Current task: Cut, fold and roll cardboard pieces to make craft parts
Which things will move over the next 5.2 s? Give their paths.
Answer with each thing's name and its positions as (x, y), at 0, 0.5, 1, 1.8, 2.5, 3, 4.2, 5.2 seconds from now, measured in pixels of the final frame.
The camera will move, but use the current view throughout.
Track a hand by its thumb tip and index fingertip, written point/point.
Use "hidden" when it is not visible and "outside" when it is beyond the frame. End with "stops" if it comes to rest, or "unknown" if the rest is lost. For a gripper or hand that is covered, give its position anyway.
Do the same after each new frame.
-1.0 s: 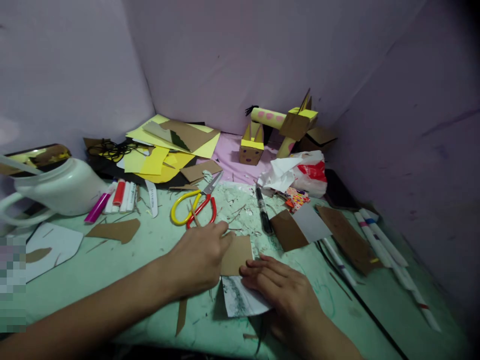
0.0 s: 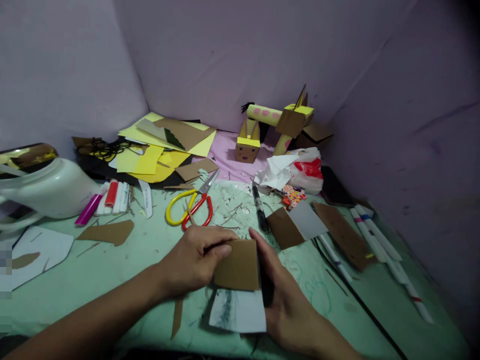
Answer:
folded cardboard strip with printed white side: (238, 284) (244, 283) (262, 263) (237, 237) (259, 233) (258, 227) (238, 242) (248, 240)
left hand: (229, 247)/(242, 246) (226, 237)/(232, 237) (229, 217)/(234, 226) (236, 241)/(240, 221) (242, 251)/(249, 245) (245, 237)/(248, 228) (229, 224)/(232, 207) (240, 242)/(251, 231)
right hand: (238, 324)/(251, 233) (240, 271)/(238, 231) (257, 248)/(253, 234) (278, 249)/(279, 243) (264, 234)/(255, 221) (260, 224)/(251, 216) (248, 271)/(229, 263) (239, 248)/(239, 236)

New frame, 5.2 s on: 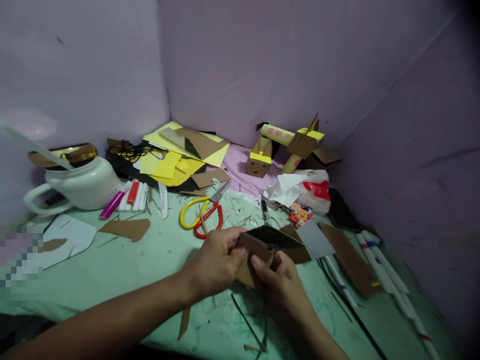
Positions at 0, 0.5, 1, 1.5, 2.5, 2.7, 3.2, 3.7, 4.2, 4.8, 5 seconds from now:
folded cardboard strip with printed white side: (259, 251) (278, 247) (278, 255) (253, 255) (258, 251) (250, 243) (246, 249) (245, 237) (230, 256) (253, 285) (252, 291)
left hand: (252, 252)/(262, 242) (261, 267)/(244, 273) (258, 272)/(227, 280) (260, 256)/(251, 256) (260, 245)/(247, 239) (252, 238)/(237, 229) (257, 240)/(242, 242) (242, 218)/(228, 236) (227, 218)/(222, 233) (252, 252)/(261, 240) (247, 249)/(258, 249)
right hand: (251, 257)/(249, 246) (267, 253)/(260, 248) (262, 262)/(260, 263) (251, 263)/(256, 259) (269, 270)/(260, 265) (271, 272)/(257, 279) (259, 259)/(253, 256) (261, 266)/(263, 261) (254, 310)/(240, 326) (260, 258)/(258, 243) (268, 255)/(265, 243)

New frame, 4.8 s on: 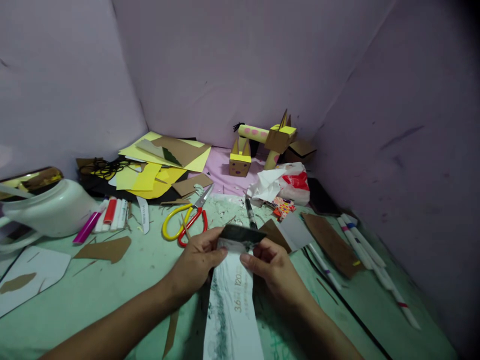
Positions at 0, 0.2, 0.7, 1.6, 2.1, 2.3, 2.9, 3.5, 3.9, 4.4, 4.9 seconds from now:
folded cardboard strip with printed white side: (234, 288) (233, 294) (239, 292) (230, 267) (226, 284) (226, 286) (231, 290) (225, 285) (230, 293) (231, 298) (237, 301)
left hand: (232, 255)/(241, 241) (227, 252)/(237, 250) (222, 268)/(245, 242) (227, 244)/(226, 240) (224, 248)/(223, 227) (219, 244)/(221, 235) (219, 258)/(227, 239) (227, 239)/(224, 244) (232, 253)/(236, 246) (228, 274)/(240, 253) (227, 288)/(234, 245)
right hand: (239, 259)/(238, 244) (247, 255)/(245, 243) (239, 268)/(238, 252) (229, 271)/(232, 238) (228, 292)/(220, 240) (224, 288)/(221, 235) (233, 285)/(222, 246) (232, 270)/(235, 231) (237, 255)/(241, 261) (236, 283)/(228, 241) (234, 271)/(234, 233)

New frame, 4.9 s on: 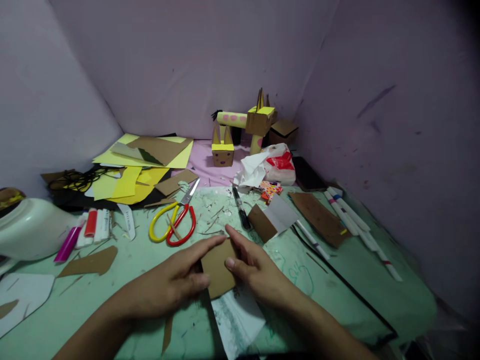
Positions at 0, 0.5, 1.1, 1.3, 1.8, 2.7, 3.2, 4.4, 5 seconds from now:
folded cardboard strip with printed white side: (227, 290) (233, 288) (231, 275) (228, 279) (201, 226) (211, 233) (221, 224) (227, 213) (218, 223)
scissors with red and yellow handles: (176, 215) (176, 215) (176, 215) (176, 215) (176, 215) (176, 215) (179, 214) (171, 220) (189, 224)
left hand: (213, 280)/(221, 237) (221, 271)/(224, 242) (220, 259)/(215, 251) (219, 259)/(209, 265) (190, 220)/(192, 220) (210, 228)/(209, 244) (175, 220)/(175, 215) (191, 206)/(186, 199) (209, 233)/(200, 211)
right hand: (222, 262)/(222, 224) (225, 254)/(225, 221) (226, 272)/(230, 269) (220, 275)/(222, 257) (199, 246)/(205, 232) (223, 219)/(215, 238) (223, 222)/(217, 229) (230, 209)/(225, 211) (218, 226)/(210, 224)

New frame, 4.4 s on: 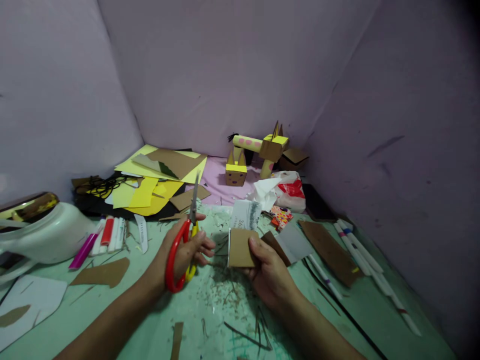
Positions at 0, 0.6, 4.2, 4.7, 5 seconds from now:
folded cardboard strip with printed white side: (243, 238) (234, 248) (295, 249) (265, 247) (233, 301)
scissors with red and yellow handles: (187, 238) (204, 244) hidden (185, 246) (186, 244)
left hand: (211, 229)/(203, 218) (226, 258)/(216, 232) unknown
right hand: (247, 235)/(240, 236) (236, 252)/(225, 247) (281, 243)/(280, 235) (253, 243)/(251, 235) (234, 291)/(224, 269)

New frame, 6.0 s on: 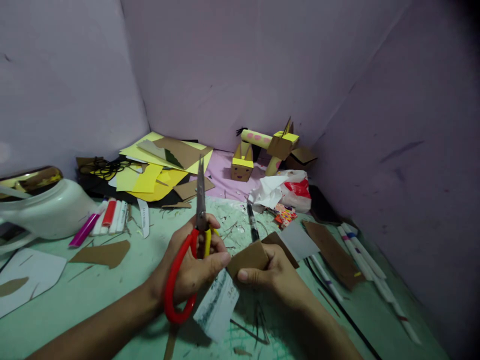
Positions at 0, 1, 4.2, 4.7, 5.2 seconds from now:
folded cardboard strip with printed white side: (231, 283) (223, 241) (293, 237) stops
scissors with red and yellow handles: (194, 243) (188, 233) hidden (218, 261) (221, 260)
left hand: (231, 255)/(219, 229) (209, 242)/(207, 220) unknown
right hand: (239, 274)/(241, 266) (258, 260)/(260, 223) (290, 235)/(284, 215) (290, 234)/(286, 214) (283, 238)/(277, 227)

